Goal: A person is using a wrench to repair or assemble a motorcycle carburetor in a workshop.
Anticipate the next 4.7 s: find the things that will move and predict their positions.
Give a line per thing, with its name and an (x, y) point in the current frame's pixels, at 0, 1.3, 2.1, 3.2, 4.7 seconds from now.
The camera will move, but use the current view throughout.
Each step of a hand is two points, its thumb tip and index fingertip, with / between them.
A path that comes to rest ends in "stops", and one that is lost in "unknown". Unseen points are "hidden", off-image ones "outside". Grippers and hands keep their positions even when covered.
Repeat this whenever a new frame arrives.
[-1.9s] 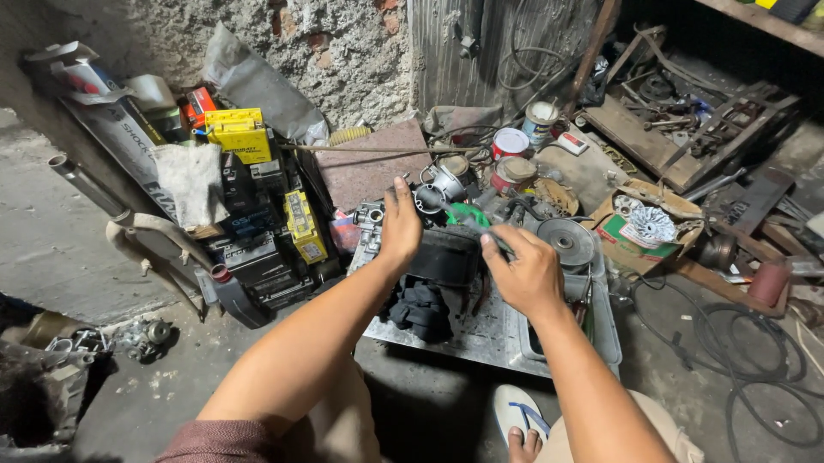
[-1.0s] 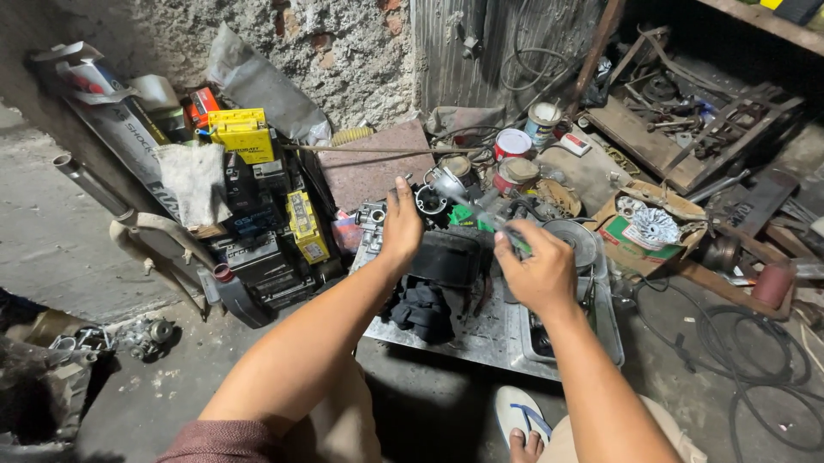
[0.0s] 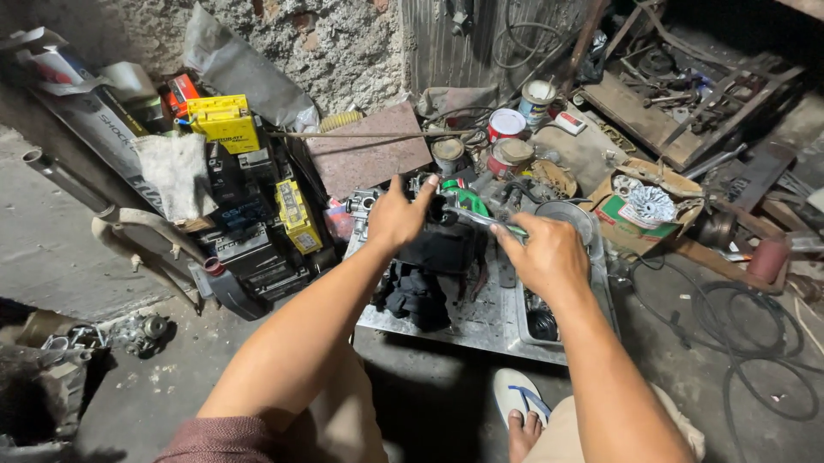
small green-handled brush: (482, 220) (482, 220) (477, 260) (482, 222) (486, 222)
left hand: (435, 177)/(400, 181) (429, 178)/(409, 187) (396, 166)/(395, 196) (442, 187)/(412, 191) (438, 181)/(411, 191)
right hand: (500, 233)/(510, 226) (506, 232)/(518, 231) (492, 266)/(505, 256) (502, 230)/(510, 216) (511, 229)/(526, 225)

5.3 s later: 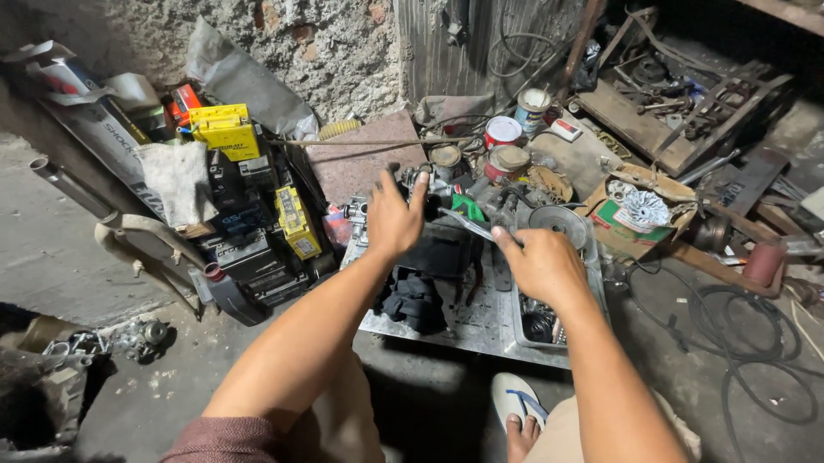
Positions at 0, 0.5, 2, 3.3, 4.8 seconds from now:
metal carburetor: (420, 192) (415, 179) (413, 175) (426, 180) (441, 171)
small green-handled brush: (474, 228) (469, 226) (456, 231) (469, 229) (469, 237)
left hand: (425, 173)/(385, 175) (422, 169)/(374, 167) (429, 173)/(382, 162) (446, 182)/(398, 161) (452, 193)/(414, 157)
right hand: (502, 234)/(518, 263) (485, 237)/(487, 244) (471, 240)/(470, 264) (481, 237)/(483, 241) (462, 249)/(468, 245)

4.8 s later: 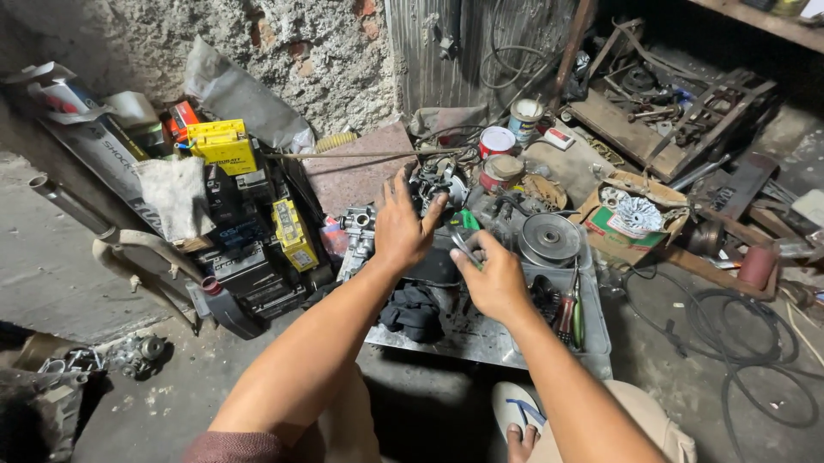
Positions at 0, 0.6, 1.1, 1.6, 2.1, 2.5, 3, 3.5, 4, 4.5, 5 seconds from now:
metal carburetor: (434, 183) (431, 186) (426, 184) (416, 186) (415, 187) (419, 188) (416, 183) (423, 182) (417, 188) (421, 195) (423, 196)
small green-handled brush: (463, 247) (464, 241) (458, 245) (455, 226) (467, 222) (459, 227) (459, 234) (466, 235) (459, 244) (473, 214) (460, 237)
left hand: (445, 203)/(408, 169) (450, 205)/(407, 170) (440, 199)/(400, 168) (392, 174)/(375, 175) (379, 177)/(379, 189) (385, 174)/(378, 195) (430, 188)/(386, 174) (436, 194)/(398, 166) (406, 176)/(375, 178) (389, 174)/(383, 194) (430, 183)/(396, 181)
right hand: (456, 258)/(463, 254) (467, 244)/(465, 243) (457, 247)/(456, 258) (469, 244)/(475, 237) (470, 238)/(464, 244) (470, 245)/(473, 238) (466, 256)/(471, 257) (483, 248)/(480, 260) (470, 252)/(456, 274) (490, 236)/(488, 238) (463, 252)/(470, 247)

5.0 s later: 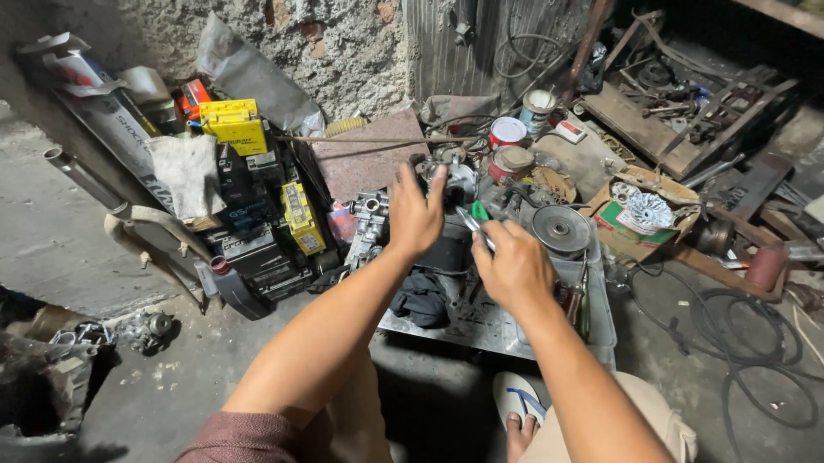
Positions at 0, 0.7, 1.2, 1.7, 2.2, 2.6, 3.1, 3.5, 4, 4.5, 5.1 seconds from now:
small green-handled brush: (472, 225) (476, 226) (484, 202) (486, 226) (493, 222) (492, 222) (492, 210) (478, 230) (500, 210) (505, 193) (482, 206)
left hand: (447, 169)/(410, 166) (451, 178)/(417, 153) (401, 158)/(393, 165) (462, 176)/(419, 157) (475, 183)/(429, 160) (466, 178)/(415, 157) (404, 161)/(393, 175) (463, 182)/(414, 170) (423, 166)/(396, 176) (403, 163)/(406, 186) (388, 156)/(410, 187)
right hand: (475, 241)/(482, 236) (478, 234)/(477, 240) (498, 222)/(487, 231) (498, 233)/(498, 240) (508, 230)/(512, 233) (509, 232)/(512, 237) (510, 227)/(511, 229) (497, 237)/(500, 240) (519, 224)/(525, 228) (509, 215)/(519, 214) (497, 225)/(494, 220)

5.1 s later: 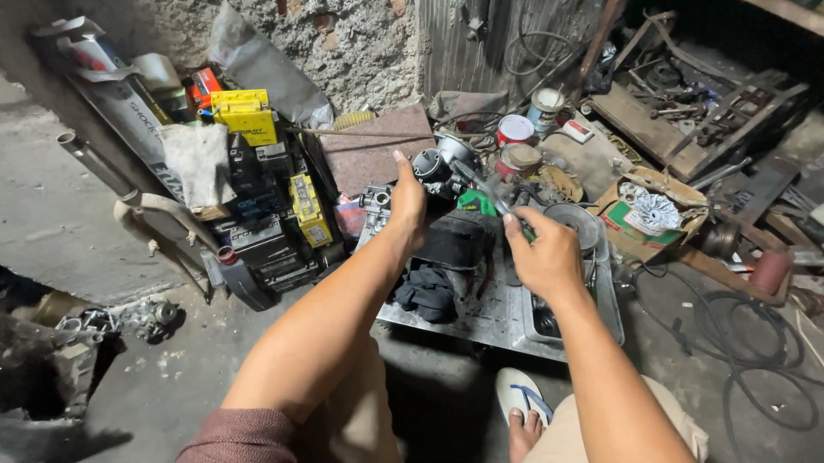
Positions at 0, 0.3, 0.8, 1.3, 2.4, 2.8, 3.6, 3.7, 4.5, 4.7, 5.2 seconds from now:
metal carburetor: (439, 168) (446, 168) (451, 169) (446, 166) (437, 165) (439, 168) (448, 178) (445, 173) (451, 178) stops
left hand: (404, 148)/(423, 181) (421, 139)/(442, 161) (428, 150)/(448, 165) (420, 150)/(446, 168) (403, 148)/(441, 172) (406, 147)/(443, 173) (423, 152)/(442, 185) (417, 150)/(439, 182) (428, 148)/(426, 182) (438, 153)/(432, 189) (426, 155)/(436, 183)
right hand: (511, 220)/(508, 216) (515, 215)/(511, 212) (521, 212)/(520, 202) (514, 210)/(514, 200) (507, 238)/(514, 241) (513, 208)/(521, 214) (512, 212)/(523, 215) (517, 212)/(530, 215) (518, 218)/(527, 222) (519, 215)/(527, 217) (517, 210)/(524, 216)

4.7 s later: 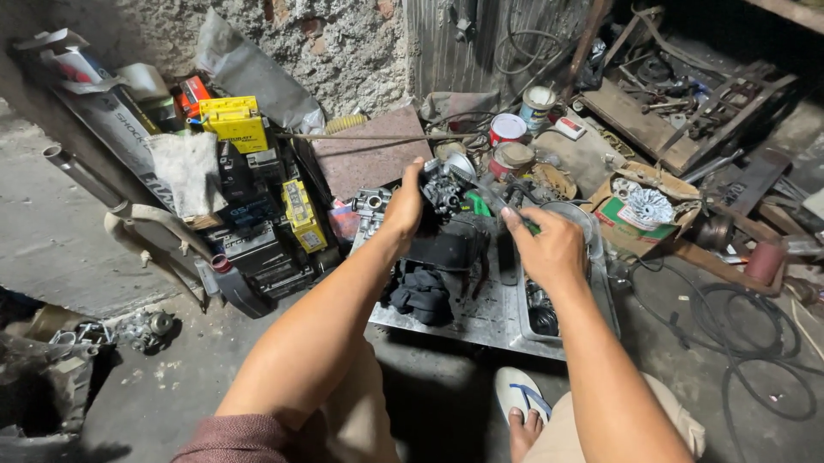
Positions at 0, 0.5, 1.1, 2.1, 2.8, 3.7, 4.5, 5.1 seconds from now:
metal carburetor: (443, 188) (441, 183) (432, 175) (435, 164) (449, 163) (473, 193) (471, 222) (469, 225)
small green-handled brush: (496, 202) (502, 198) hidden (481, 198) (520, 189) (525, 166) (477, 177) (481, 177)
left hand: (426, 157)/(424, 192) (416, 158)/(427, 186) (397, 156)/(432, 189) (421, 152)/(421, 170) (457, 165)/(438, 163) (459, 170)/(450, 166) (455, 203)/(432, 186) (480, 204)/(463, 207)
right hand: (510, 215)/(519, 217) (508, 211)/(516, 216) (485, 275)/(486, 274) (499, 219)/(507, 217) (495, 204)/(502, 203) (474, 202)/(495, 199) (470, 236)/(490, 209) (464, 232)/(482, 201)

